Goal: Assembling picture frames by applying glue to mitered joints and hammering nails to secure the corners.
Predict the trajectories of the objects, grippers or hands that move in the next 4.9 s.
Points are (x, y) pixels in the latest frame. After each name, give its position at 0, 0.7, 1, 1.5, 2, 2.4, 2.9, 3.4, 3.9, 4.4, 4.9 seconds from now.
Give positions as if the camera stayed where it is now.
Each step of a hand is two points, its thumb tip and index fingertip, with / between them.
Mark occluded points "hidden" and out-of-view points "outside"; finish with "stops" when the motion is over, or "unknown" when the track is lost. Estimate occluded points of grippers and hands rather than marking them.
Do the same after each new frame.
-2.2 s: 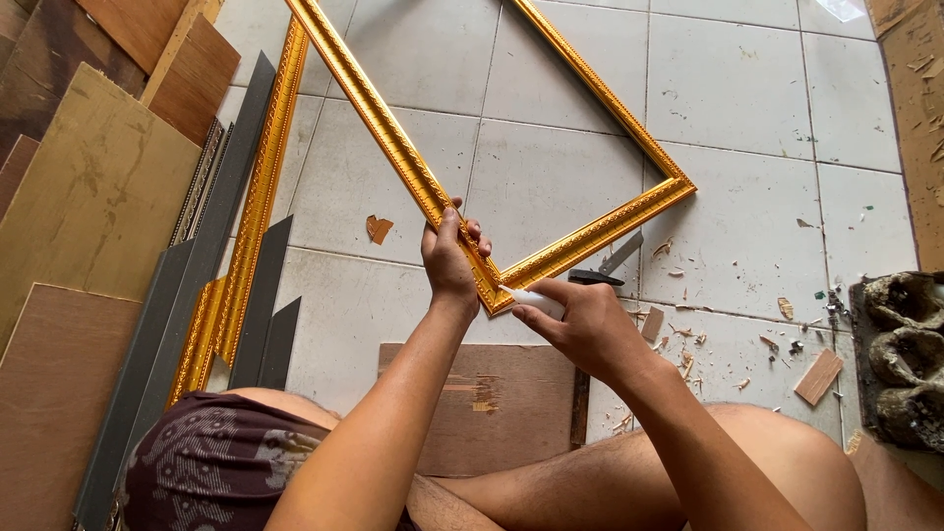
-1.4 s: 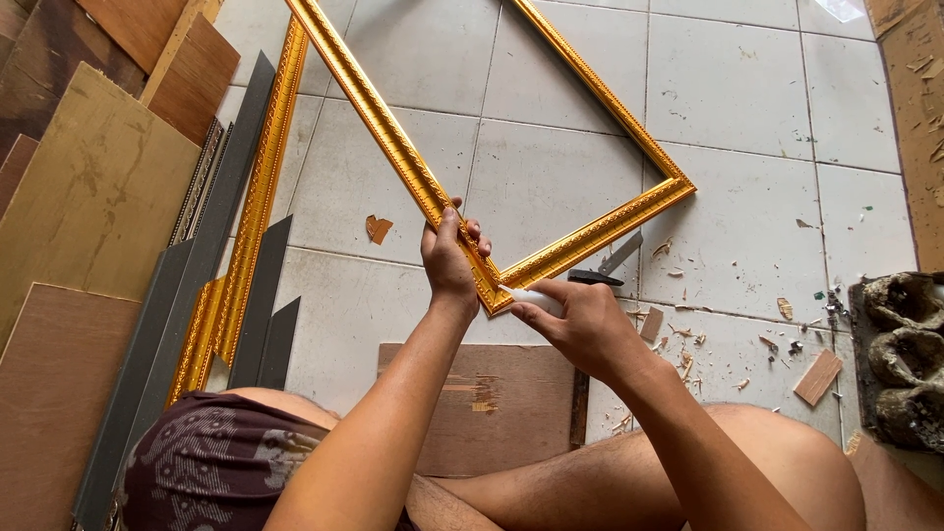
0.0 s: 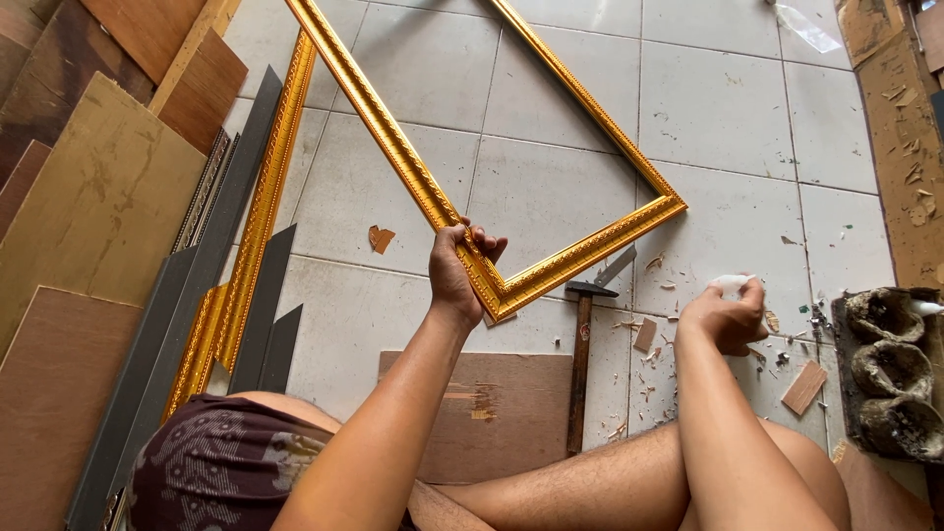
gold picture frame: (484, 130) (495, 142) (497, 138) (498, 140) (495, 136) (483, 131) (486, 129) (475, 126) (471, 126) (468, 124) (462, 114)
left hand: (463, 225)/(463, 219) (475, 227)/(489, 230) (477, 228)/(494, 233) (478, 227)/(495, 233) (480, 227)/(497, 232) (478, 226)/(495, 231) (472, 225)/(490, 228) (476, 217)/(496, 222) (475, 219)/(493, 224) stops
right hand: (721, 292)/(740, 282) (581, 254)/(572, 260) (585, 254)/(574, 261) (587, 253)/(576, 261) (585, 248)/(574, 259) (536, 244)/(580, 259) (517, 263)/(574, 250) (600, 262)/(579, 256) (595, 265)/(574, 256) (591, 268)/(572, 257) (682, 307)/(714, 318)

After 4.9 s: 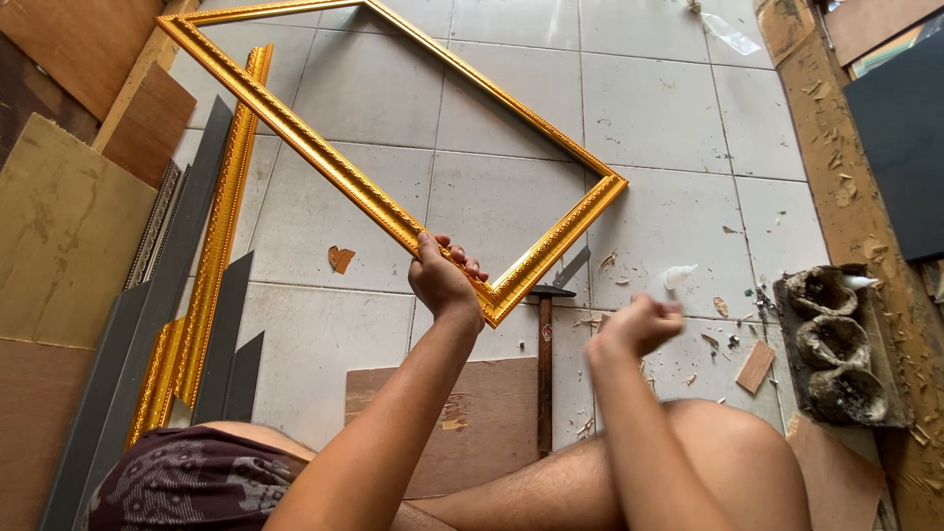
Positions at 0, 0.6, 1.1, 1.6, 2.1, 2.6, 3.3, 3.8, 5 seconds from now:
small white glue bottle: (677, 276) (689, 273) (513, 321) (501, 342) stops
left hand: (423, 236)/(444, 241) (423, 234)/(444, 239) (412, 230)/(435, 235) stops
right hand: (634, 301)/(666, 308) (675, 262)/(680, 265) (491, 332)/(492, 330) (483, 352)/(497, 372) (484, 348)/(498, 370) (483, 350)/(496, 370) (488, 347)/(498, 365) stops

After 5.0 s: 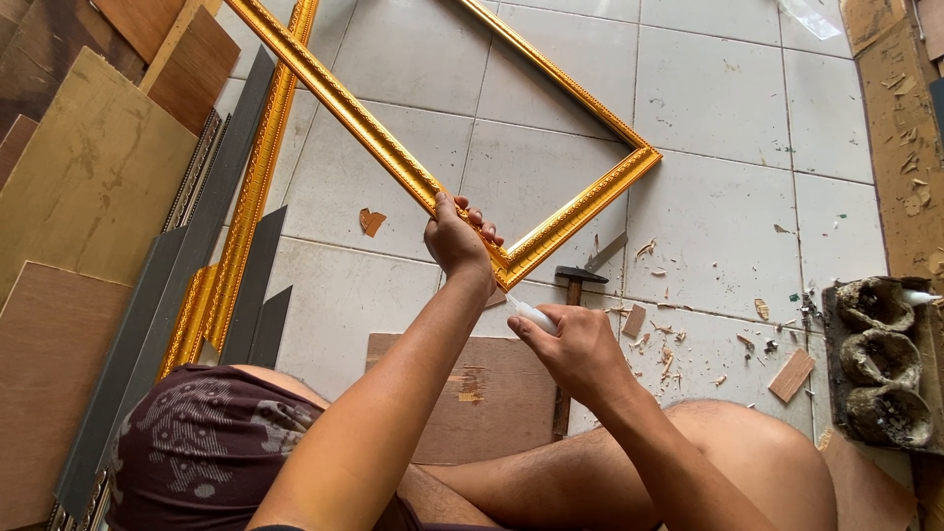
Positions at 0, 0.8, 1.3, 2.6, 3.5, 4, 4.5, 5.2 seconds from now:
gold picture frame: (444, 111) (436, 103) (433, 100) (443, 100) (475, 105) (481, 108) (496, 94) (461, 92)
small white glue bottle: (531, 313) (732, 249) (718, 280) stops
right hand: (516, 318)/(522, 339) (709, 253)/(722, 245) (684, 266)/(709, 274) (587, 220)/(563, 211) (599, 224)/(573, 215) (603, 227)/(576, 217) (568, 217)/(546, 213) (573, 228)/(525, 231)

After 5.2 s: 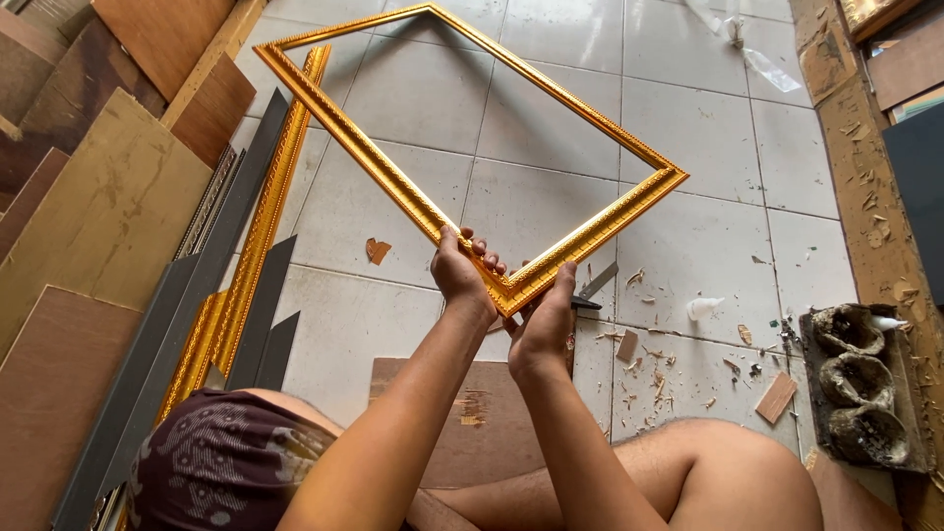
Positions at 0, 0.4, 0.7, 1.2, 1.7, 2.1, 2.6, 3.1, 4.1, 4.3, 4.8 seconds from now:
gold picture frame: (470, 137) (465, 139) (465, 139) (496, 137) (503, 153) (516, 159) (518, 162) (541, 162) (550, 151) (542, 148) (540, 140)
left hand: (447, 229)/(469, 232) (449, 231)/(470, 234) (451, 230)/(473, 234) (447, 224)/(467, 224) (458, 223)/(477, 225) (463, 223)/(481, 226) (463, 223)/(481, 226) (468, 214)/(486, 218) (469, 207)/(486, 209) (462, 203)/(480, 207) (448, 197)/(468, 208)
right hand: (572, 258)/(526, 260) (544, 254)/(528, 273) (554, 257)/(546, 274) (622, 245)/(561, 241) (599, 216)/(569, 210) (603, 217)/(575, 213) (603, 218)/(575, 213) (607, 221)/(578, 216) (519, 252)/(549, 232) (551, 279)/(547, 228) (674, 201)/(653, 197)

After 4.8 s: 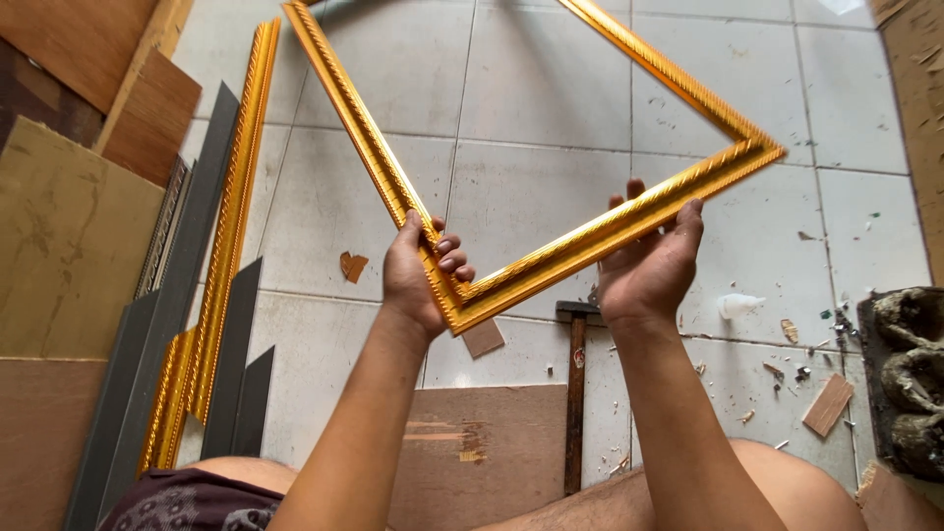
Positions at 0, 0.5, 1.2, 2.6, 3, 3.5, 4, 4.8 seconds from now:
gold picture frame: (516, 130) (519, 133) (487, 188) hidden hidden hidden hidden hidden
gray picture frame: hidden hidden hidden (375, 133) (406, 149) (435, 143) (447, 141) (453, 188)
small plywood shim: (482, 338) (482, 338) (482, 338) (482, 338) (535, 359) (497, 336) stops
wooden-handled hammer: (577, 388) (577, 388) (577, 388) (577, 388) (577, 388) (576, 383) (572, 407) (622, 431)
left hand: (411, 212)/(437, 223) (524, 311)/(515, 260) (385, 293)/(390, 300) (289, 168)/(311, 165) (405, 263)/(398, 243) (440, 290)/(429, 268) (451, 292)/(414, 263) (492, 394)/(469, 323)
right hand: (696, 201)/(669, 188) (578, 284)/(588, 267) (591, 286)/(569, 281) (415, 343)/(368, 290) (536, 374)/(549, 345) (523, 356)/(534, 338) (569, 350)/(557, 335) (555, 378)/(546, 338)

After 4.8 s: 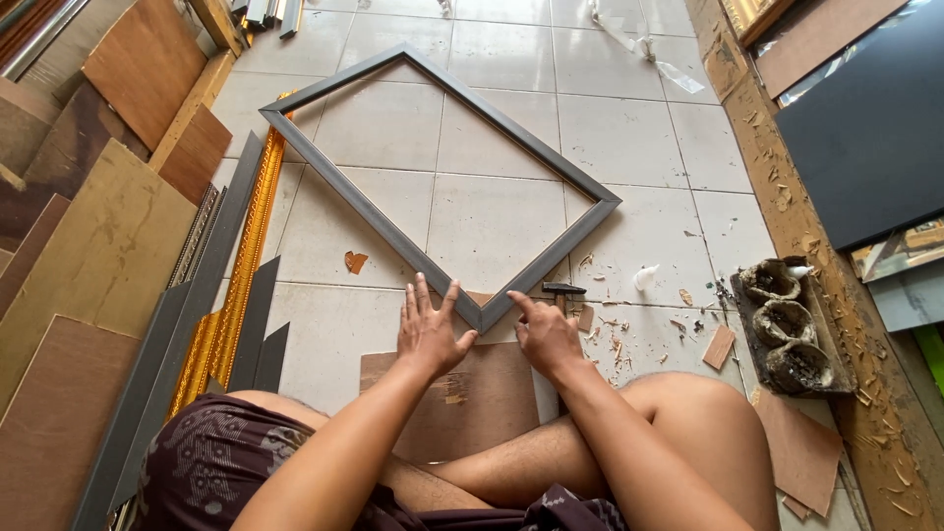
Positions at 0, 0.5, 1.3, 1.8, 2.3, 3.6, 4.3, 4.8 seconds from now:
gray picture frame: (441, 184) (456, 168) (462, 182) (461, 180) (487, 172) (472, 172) (468, 165) (468, 165)
left hand: (473, 336)/(454, 283) (473, 318)/(463, 264) (454, 229)/(434, 180) (428, 317)/(407, 278) (450, 325)/(431, 293) (454, 358)/(455, 320) (481, 352)/(489, 296) (471, 353)/(478, 305)
right hand: (520, 327)/(511, 297) (498, 310)/(495, 281) (457, 220)/(450, 202) (471, 342)/(467, 281) (466, 318)/(473, 282) (489, 315)/(474, 294) (709, 340)/(703, 326) (709, 334)/(707, 324)

